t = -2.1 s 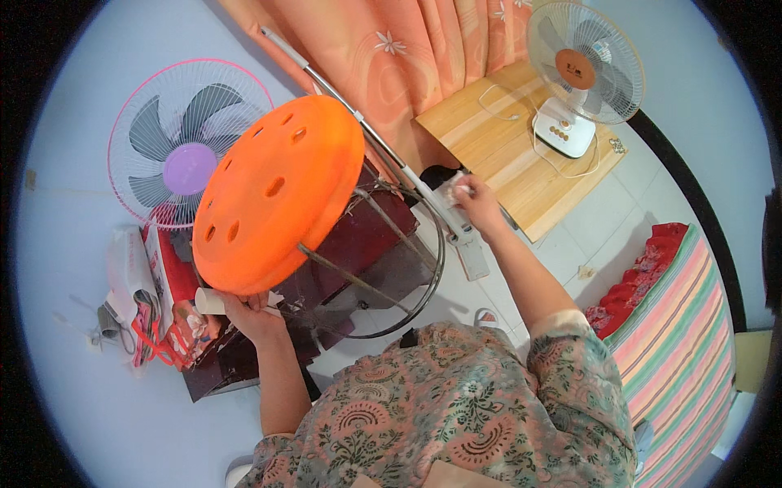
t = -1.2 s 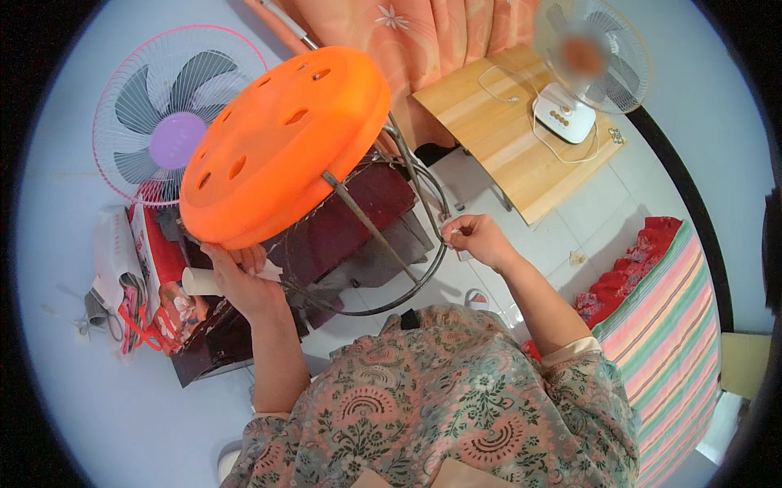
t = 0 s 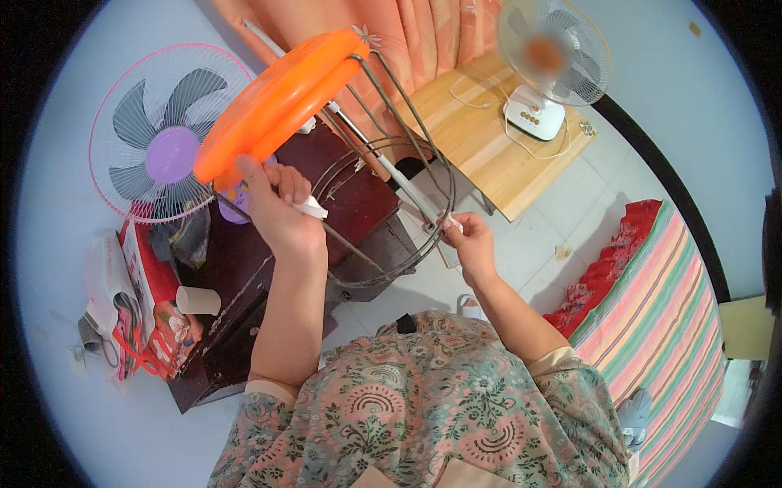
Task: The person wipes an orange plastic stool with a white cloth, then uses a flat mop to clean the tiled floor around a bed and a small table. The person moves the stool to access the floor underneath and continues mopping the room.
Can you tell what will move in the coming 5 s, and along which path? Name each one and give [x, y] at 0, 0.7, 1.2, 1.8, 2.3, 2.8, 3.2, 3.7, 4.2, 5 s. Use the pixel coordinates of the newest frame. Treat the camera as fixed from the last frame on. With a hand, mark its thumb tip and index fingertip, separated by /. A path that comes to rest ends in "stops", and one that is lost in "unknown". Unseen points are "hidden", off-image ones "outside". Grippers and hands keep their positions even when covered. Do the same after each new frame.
orange stool with metal legs: [320, 144] [320, 137] [297, 181] [315, 172] [488, 143] [473, 119] [462, 109] [468, 107] [475, 115] [484, 112]
white wiping cloth: [310, 209] [325, 210] [274, 279] [279, 252] [431, 180] [467, 124] [457, 113] hidden hidden [431, 188]
small crumpled white tissue: [453, 224] [406, 287] [434, 163] [449, 230] hidden hidden hidden hidden [522, 189] hidden
left hand: [238, 161]/[273, 190] [255, 167]/[292, 201] [212, 269]/[234, 267] [225, 235]/[250, 240] [418, 124]/[419, 159] [455, 89]/[457, 109] [437, 83]/[445, 99] [480, 106]/[484, 118] [475, 156]/[478, 160] [432, 152]/[438, 162]
right hand: [445, 222]/[447, 220] [406, 285]/[406, 279] [432, 168]/[431, 169] [447, 230]/[441, 233] [526, 253]/[522, 253] [515, 207]/[511, 209] [522, 177]/[512, 179] [510, 180]/[503, 182] [526, 187]/[518, 186] [543, 199]/[542, 204]

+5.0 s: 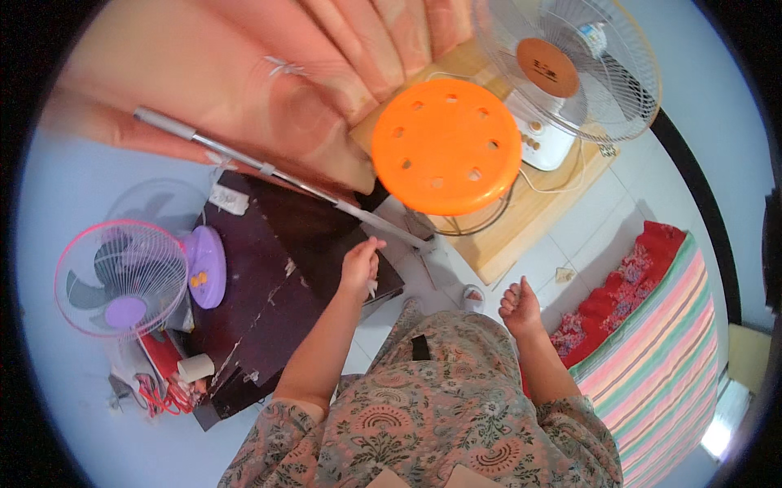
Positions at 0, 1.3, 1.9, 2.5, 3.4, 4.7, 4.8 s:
flat mop: [305, 189] [286, 174] [286, 277] [284, 232] [427, 349] [468, 445] [459, 449]
white wiping cloth: [371, 288] hidden [143, 291] hidden [291, 403] outside outside
left hand: [372, 239]/[383, 245] [242, 137]/[246, 138] [116, 312]/[110, 293] [118, 297]/[112, 285] [214, 439]/[216, 428] outside outside
right hand: [521, 279]/[517, 290] [456, 330]/[455, 322] [328, 263]/[331, 252] [311, 223]/[312, 220] [452, 343]/[456, 340] [444, 432]/[448, 433] [435, 437]/[439, 438]

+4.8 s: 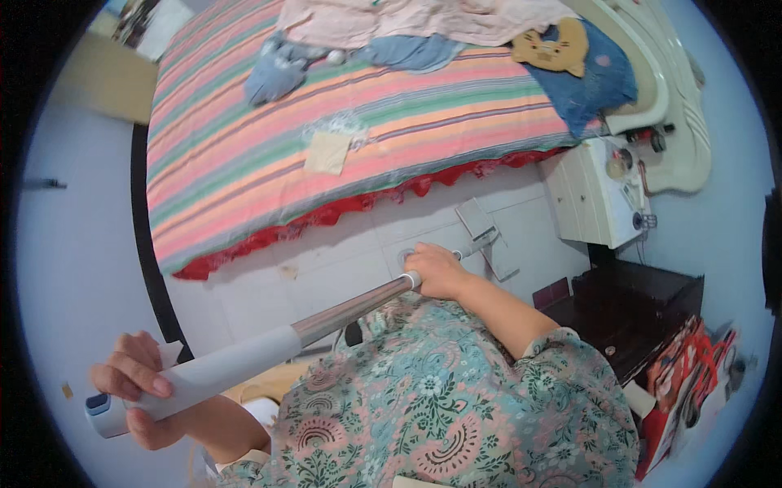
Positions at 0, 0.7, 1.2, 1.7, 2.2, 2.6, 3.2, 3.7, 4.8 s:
flat mop: [376, 298] [507, 229] [305, 270] [307, 306] [536, 341] [575, 326] [537, 242] [471, 199] [455, 224]
white wiping cloth: [169, 354] hidden hidden hidden hidden hidden [477, 248] hidden hidden
left hand: [140, 406]/[131, 390] [434, 263]/[440, 236] [93, 298]/[103, 273] [57, 341]/[53, 314] [576, 434]/[612, 413] [666, 355]/[682, 331] [522, 202]/[487, 182] [323, 191]/[306, 191] [319, 279]/[319, 258]
right hand: [419, 282]/[414, 279] [505, 236]/[510, 226] [343, 260]/[345, 255] [342, 275]/[348, 281] [511, 296]/[507, 309] [538, 292]/[534, 303] [517, 239]/[518, 241] [469, 203]/[469, 201] [466, 223]/[466, 219]

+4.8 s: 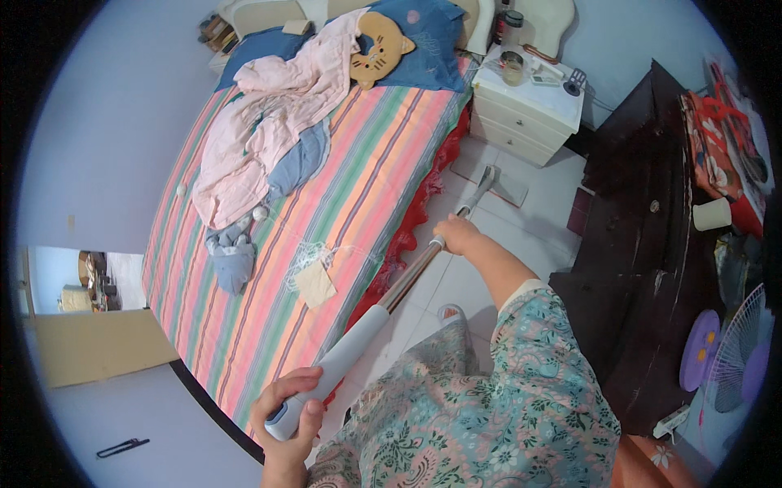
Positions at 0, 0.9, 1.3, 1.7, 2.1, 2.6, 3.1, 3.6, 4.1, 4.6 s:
flat mop: [418, 266] [311, 405] [311, 398] [289, 421] [265, 437] [265, 469] [267, 487] [286, 470] [244, 485] outside
white wiping cloth: hidden hidden hidden hidden [226, 473] outside outside outside outside outside
left hand: [318, 400]/[311, 387] [250, 481]/[248, 475] [256, 463]/[249, 455] [241, 465]/[243, 463] [216, 466]/[221, 466] outside outside outside outside outside
right hand: [445, 243]/[443, 240] [363, 354]/[366, 345] [359, 355]/[361, 350] [330, 387]/[332, 381] [297, 410]/[298, 407] [282, 446]/[283, 445] [284, 463]/[285, 463] [311, 440]/[316, 441] [263, 466]/[265, 467] [270, 469]/[271, 470]

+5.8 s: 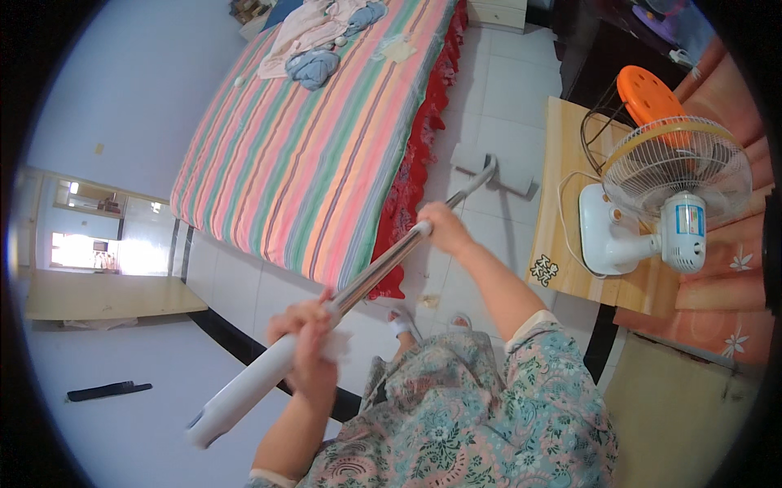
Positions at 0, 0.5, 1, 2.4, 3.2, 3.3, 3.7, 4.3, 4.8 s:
flat mop: [403, 248] [488, 176] [418, 229] [445, 287] [474, 287] [476, 287] [467, 277] [515, 256] [342, 369]
small white paper scrap: hidden hidden hidden [370, 348] [370, 348] [370, 348] [374, 348] [388, 348] hidden
left hand: [312, 327]/[303, 330] [487, 198]/[480, 199] [363, 273]/[353, 274] [297, 340]/[309, 326] [378, 359]/[378, 353] [377, 356]/[377, 350] [391, 346]/[389, 340] [389, 349]/[392, 331] [242, 449]/[224, 436]
right hand: [422, 229]/[423, 226] [493, 166]/[495, 159] [437, 217]/[440, 211] [416, 289]/[425, 291] unknown

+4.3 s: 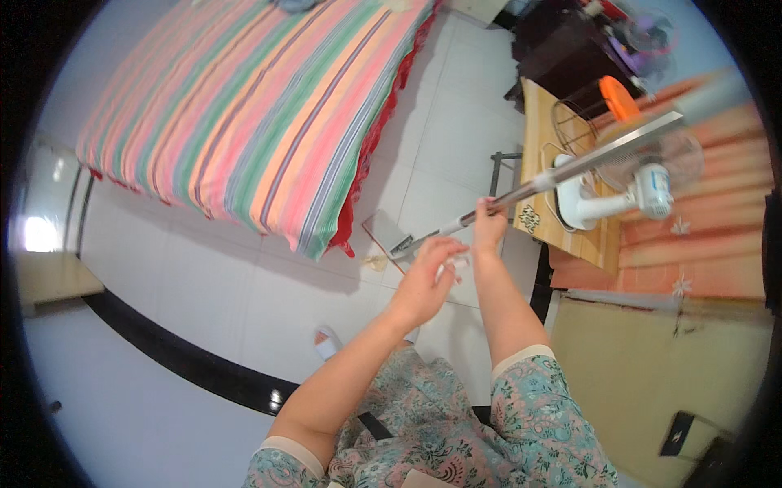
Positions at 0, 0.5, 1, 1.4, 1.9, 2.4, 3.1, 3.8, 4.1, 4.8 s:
flat mop: [538, 184] [439, 288] [560, 350] [581, 333] [498, 321] [311, 407] [512, 313] [517, 365] [554, 364] [490, 327]
left hand: [454, 268]/[462, 241] [683, 395]/[727, 344] unknown
right hand: [480, 201]/[486, 201] [409, 262]/[407, 265] [487, 282]/[485, 287] [535, 295]/[532, 299] [462, 279]/[466, 286] [331, 323]/[340, 320] [472, 256]/[478, 254] [460, 295]/[463, 288] [510, 313]/[512, 321] [450, 282]/[455, 279]

